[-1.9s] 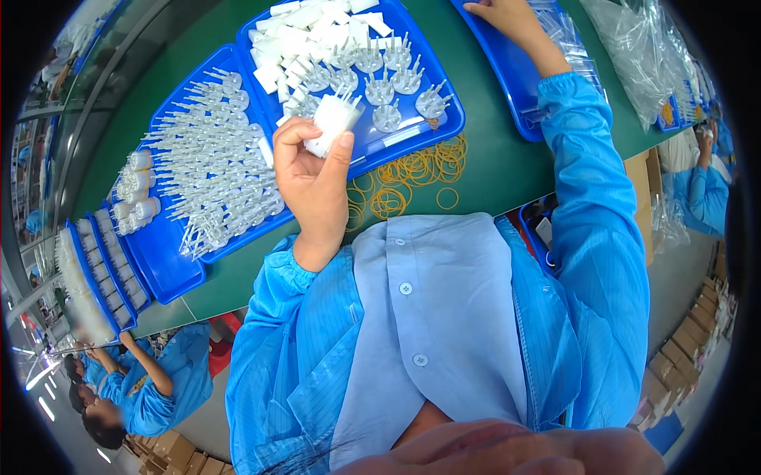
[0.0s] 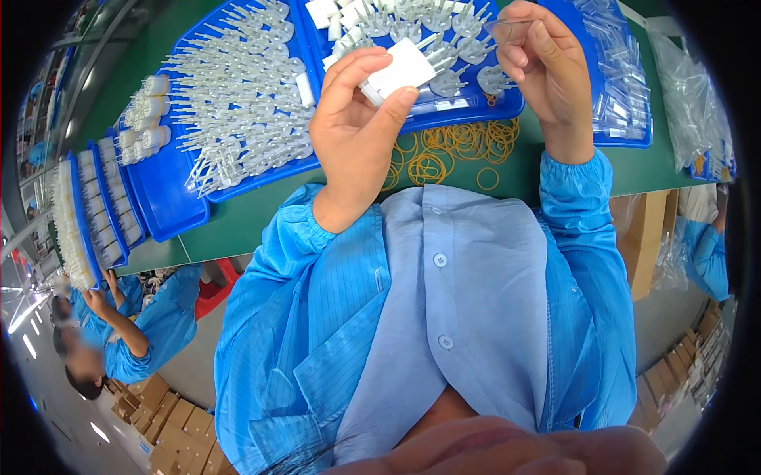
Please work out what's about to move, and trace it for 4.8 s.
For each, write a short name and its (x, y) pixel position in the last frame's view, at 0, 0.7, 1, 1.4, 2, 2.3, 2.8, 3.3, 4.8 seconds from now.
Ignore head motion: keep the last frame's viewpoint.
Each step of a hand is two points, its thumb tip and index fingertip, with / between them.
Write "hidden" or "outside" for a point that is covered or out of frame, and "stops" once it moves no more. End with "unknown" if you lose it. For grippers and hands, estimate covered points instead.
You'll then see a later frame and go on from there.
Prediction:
white cylindrical sleeved assembly: (401, 71) (404, 71) (409, 73) (408, 74) (403, 79) (407, 83) (410, 81) (414, 84) (400, 73)
clear plastic strip: (510, 32) (479, 37) (467, 46) (465, 52) (451, 63) (458, 61) (432, 41) (434, 50) hidden
left hand: (414, 96)/(390, 57) (420, 97)/(395, 55) (425, 99)/(396, 57) (423, 97)/(404, 58) (426, 97)/(417, 78) (432, 100)/(398, 83) (415, 86)/(386, 90) (413, 87)/(389, 98) (416, 94)/(383, 75)
right hand: (542, 26)/(513, 9) (506, 41)/(500, 16) (501, 49)/(496, 22) (496, 61)/(485, 30) (490, 71)/(480, 43) (483, 44)/(479, 20) (431, 103)/(456, 8) (414, 109)/(437, 14) outside

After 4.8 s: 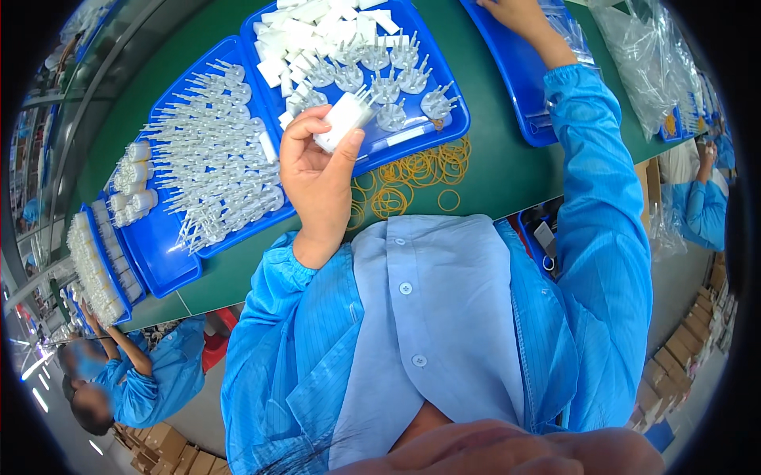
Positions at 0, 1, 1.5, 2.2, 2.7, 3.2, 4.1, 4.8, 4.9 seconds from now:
white cylindrical sleeved assembly: (342, 121) (345, 118) (351, 120) (353, 112) (357, 113) (356, 114) (350, 122) stops
clear plastic strip: hidden (410, 74) (411, 76) (417, 65) (406, 85) (402, 86) (384, 108) stops
left hand: (360, 138)/(327, 127) (358, 143)/(329, 112) (365, 143)/(326, 107) (352, 146)/(331, 118) (352, 144)/(338, 117) (357, 144)/(343, 115) (352, 138)/(346, 117) (362, 138)/(356, 123) (365, 139)/(358, 123)
right hand: outside (441, 66)/(413, 47) (443, 68)/(421, 44) (448, 52)/(434, 41) (440, 63)/(424, 54) (425, 68)/(412, 61) (421, 93)/(403, 77) (420, 97)/(403, 84) (418, 100)/(399, 86)

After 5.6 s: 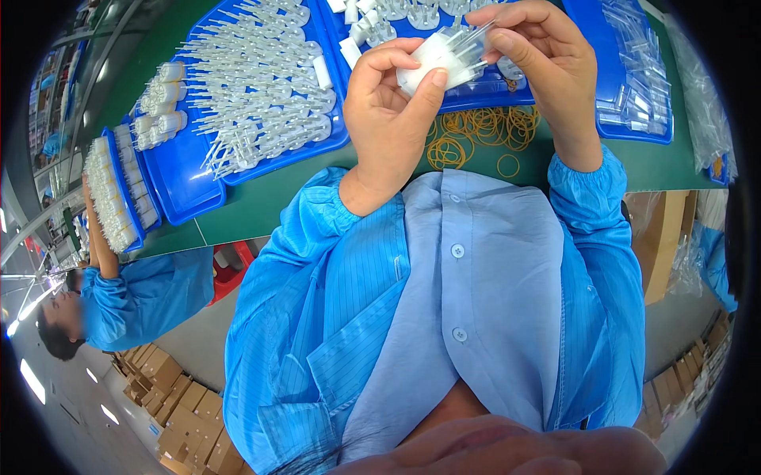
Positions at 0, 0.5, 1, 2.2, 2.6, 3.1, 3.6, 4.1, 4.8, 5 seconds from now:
white cylindrical sleeved assembly: (434, 65) (446, 72) (453, 73) (436, 54) (417, 49) (425, 47) (428, 44) (433, 47) stops
clear plastic strip: hidden hidden hidden hidden hidden hidden (501, 19) (493, 25) (486, 36) (485, 37)
left hand: (444, 80)/(415, 60) (451, 85)/(423, 74) (458, 91)/(428, 79) (410, 68)/(409, 53) (426, 75)/(394, 51) (428, 77)/(400, 48) (430, 76)/(404, 42) (437, 78)/(412, 38) (439, 77)/(417, 41) (443, 78)/(425, 41)
right hand: (499, 31)/(501, 18) (499, 37)/(501, 28) (496, 23)/(489, 11) (443, 79)/(454, 26) outside outside (533, 19)/outside (524, 24)/(514, 0) (522, 38)/(507, 14) (519, 39)/(504, 16)

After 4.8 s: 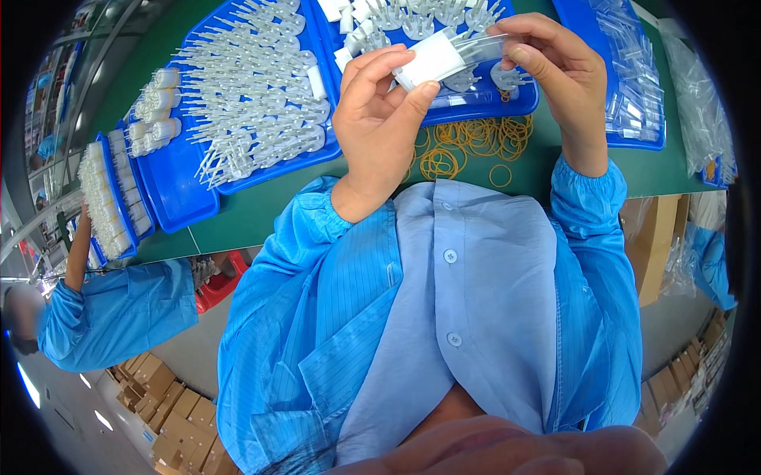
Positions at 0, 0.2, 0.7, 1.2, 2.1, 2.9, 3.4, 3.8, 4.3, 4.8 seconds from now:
white cylindrical sleeved assembly: (429, 62) (431, 63) (427, 67) (430, 71) (431, 80) (434, 73) (408, 67) (412, 63) (421, 59) (429, 63)
clear plastic strip: (482, 47) (480, 49) (467, 63) (467, 66) (453, 49) hidden hidden hidden hidden hidden
clear plastic strip: hidden hidden hidden hidden hidden hidden hidden hidden (468, 48) outside
left hand: (434, 89)/(413, 53) (437, 91)/(421, 53) (437, 90)/(433, 67) (440, 93)/(434, 76) (432, 86)/(407, 85) (396, 73)/(414, 68) (425, 85)/(389, 64) (426, 84)/(393, 61) (426, 90)/(396, 63) (403, 83)/(402, 39)
right hand: (517, 50)/(503, 26) (514, 51)/(499, 28) (508, 61)/(493, 38) (499, 67)/(488, 39) (463, 78)/(477, 17) (439, 95)/(453, 39) outside outside (525, 40)/(506, 19) (574, 11)/outside

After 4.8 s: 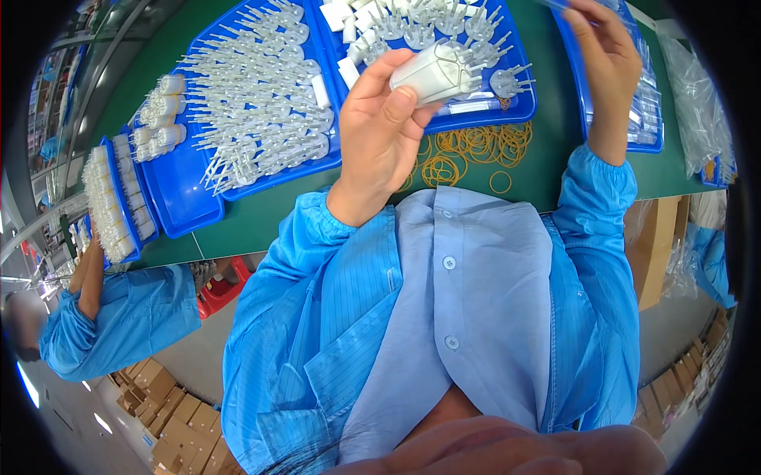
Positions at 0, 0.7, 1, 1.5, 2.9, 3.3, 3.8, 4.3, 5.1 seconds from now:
white cylindrical sleeved assembly: (429, 74) (374, 98) (410, 154) (359, 156) (412, 142) (408, 150) (386, 160) (374, 194) (141, 154)
yellow rubber band: hidden hidden hidden hidden (432, 120) (415, 146) (395, 163) (369, 185) hidden
left hand: (405, 93)/(404, 50) (352, 124)/(360, 68) (413, 171)/(406, 102) (402, 159)/(387, 140) (441, 166)/(434, 116) (427, 147)/(404, 112) (401, 135)/(420, 143) (416, 178)/(372, 122) (167, 141)/(145, 141)
right hand: (569, 17)/(571, 5) (469, 146)/(465, 123) (428, 189)/(417, 126) (468, 159)/(459, 129) (449, 114)/(438, 96) (440, 155)/(412, 133) (521, 243)/(500, 201) (368, 217)/(332, 104) (399, 151)/(376, 115)

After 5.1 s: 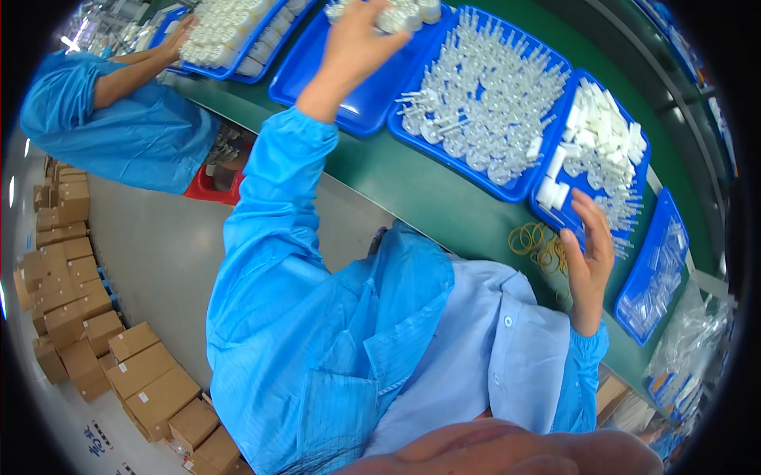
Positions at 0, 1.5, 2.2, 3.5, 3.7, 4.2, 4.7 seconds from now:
white cylindrical sleeved assembly: (383, 14) (424, 30) stops
round plastic base with white prongs: hidden hidden (590, 183) (592, 202) (590, 205) (588, 200) (592, 193)
white plastic sleeve: hidden hidden hidden (642, 226) (627, 219) (614, 220) (603, 212)
left hand: (408, 36)/(389, 12) (579, 188)/(580, 181) (593, 161)/(602, 162) (583, 221)/(599, 186) (582, 222)/(598, 188) (580, 213)/(593, 184) (588, 210)/(598, 181)
right hand: (567, 234)/(577, 205) (606, 261)/(610, 255) (566, 199)/(570, 196) (654, 237)/(661, 225) (641, 231)/(648, 219) (624, 234)/(626, 218) (609, 225)/(615, 213)

